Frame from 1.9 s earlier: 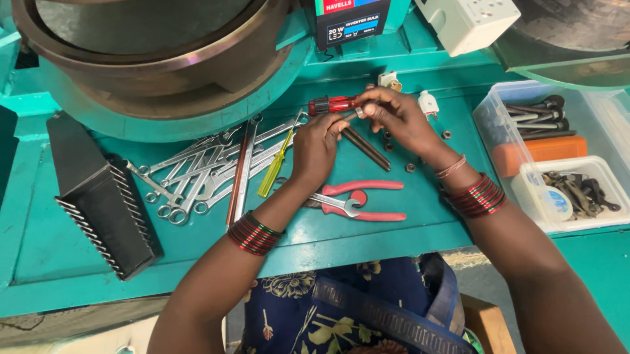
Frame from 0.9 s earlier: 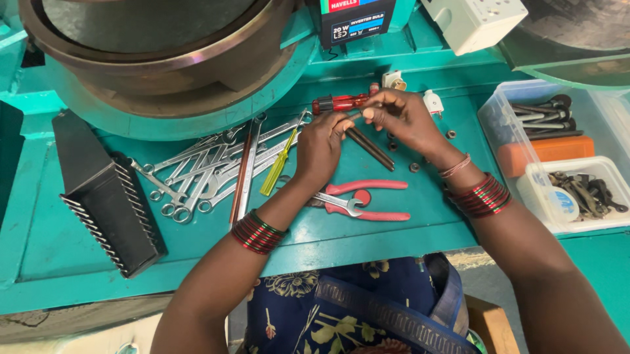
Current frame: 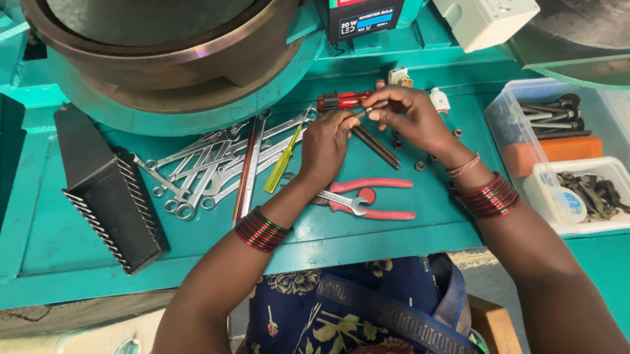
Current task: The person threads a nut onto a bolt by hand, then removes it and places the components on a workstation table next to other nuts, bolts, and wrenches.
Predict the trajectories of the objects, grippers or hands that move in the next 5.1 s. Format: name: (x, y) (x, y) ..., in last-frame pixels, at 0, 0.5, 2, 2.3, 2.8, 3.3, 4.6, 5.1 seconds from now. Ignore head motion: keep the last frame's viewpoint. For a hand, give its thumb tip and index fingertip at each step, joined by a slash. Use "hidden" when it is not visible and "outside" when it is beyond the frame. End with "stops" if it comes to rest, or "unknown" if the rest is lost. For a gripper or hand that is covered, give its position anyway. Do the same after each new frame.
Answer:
small steel hex nut: (369, 111) (371, 113) (370, 115) (371, 115) (367, 113) (362, 123) (358, 127) (357, 127)
left hand: (355, 118)/(354, 118) (356, 121)/(358, 119) (357, 121)/(358, 119) (361, 123)/(359, 120) (357, 120)/(357, 120) (372, 130)/(356, 112) (351, 113)/(352, 107) (353, 115)/(352, 108)

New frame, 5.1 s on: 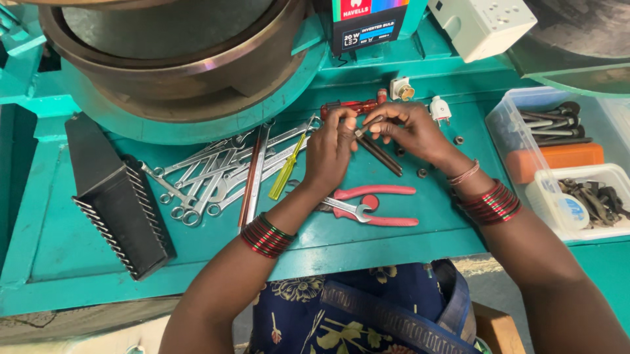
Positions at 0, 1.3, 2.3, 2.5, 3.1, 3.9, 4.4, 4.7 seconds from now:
left hand: (355, 121)/(354, 114) (363, 132)/(356, 118) (353, 125)/(350, 116) (367, 135)/(350, 115) (362, 128)/(356, 117) (362, 133)/(351, 113) (365, 132)/(352, 115) (353, 120)/(354, 118)

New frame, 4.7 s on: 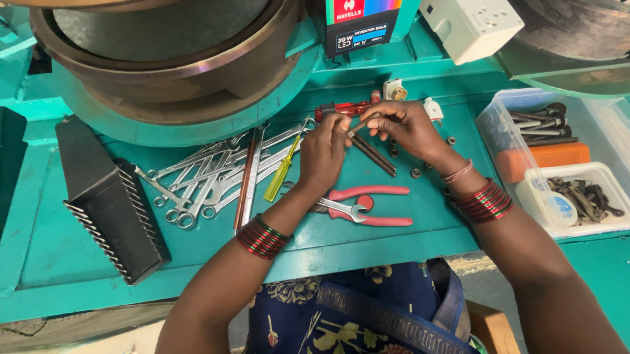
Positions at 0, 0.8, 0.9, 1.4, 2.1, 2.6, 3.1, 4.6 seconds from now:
left hand: (348, 123)/(348, 121) (358, 131)/(347, 121) (353, 126)/(352, 128) (350, 122)/(349, 129) (361, 136)/(347, 124) (360, 132)/(347, 124) (359, 130)/(349, 126) (354, 127)/(345, 130)

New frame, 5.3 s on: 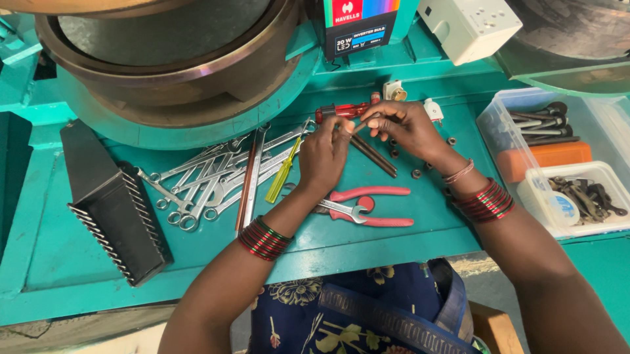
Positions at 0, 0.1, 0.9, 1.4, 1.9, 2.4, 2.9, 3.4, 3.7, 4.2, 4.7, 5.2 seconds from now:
left hand: (352, 126)/(345, 126) (360, 136)/(341, 128) (349, 125)/(346, 138) (351, 125)/(349, 135) (352, 122)/(346, 136) (353, 126)/(349, 131) (354, 128)/(349, 139) (351, 125)/(349, 137) (360, 138)/(345, 131) stops

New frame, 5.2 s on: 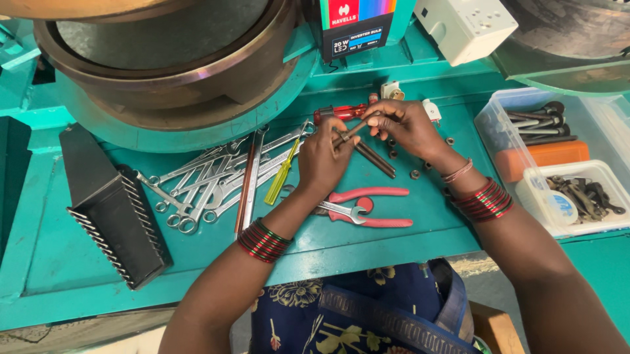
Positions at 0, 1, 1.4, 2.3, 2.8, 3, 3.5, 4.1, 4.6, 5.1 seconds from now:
left hand: (357, 136)/(342, 129) (360, 138)/(338, 118) (353, 129)/(343, 121) (351, 131)/(351, 126) (358, 136)/(350, 124) (358, 135)/(353, 124) (346, 129)/(353, 127) (351, 129)/(354, 128) (355, 135)/(355, 126) (352, 129)/(355, 125)

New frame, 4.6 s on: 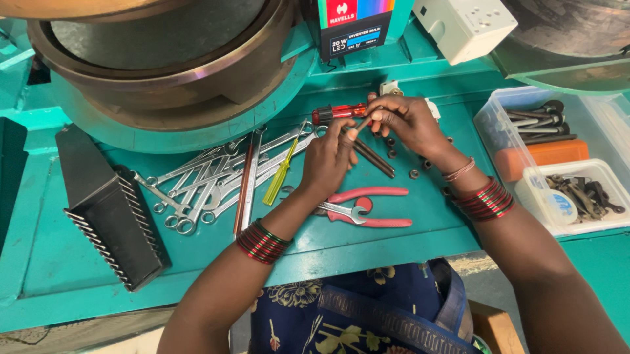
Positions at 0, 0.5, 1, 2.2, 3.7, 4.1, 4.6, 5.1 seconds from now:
left hand: (355, 134)/(354, 125) (351, 129)/(354, 124) (356, 136)/(348, 131) (350, 127)/(347, 130) (359, 137)/(341, 129) (352, 128)/(344, 125) (351, 128)/(345, 127) (349, 127)/(348, 132)

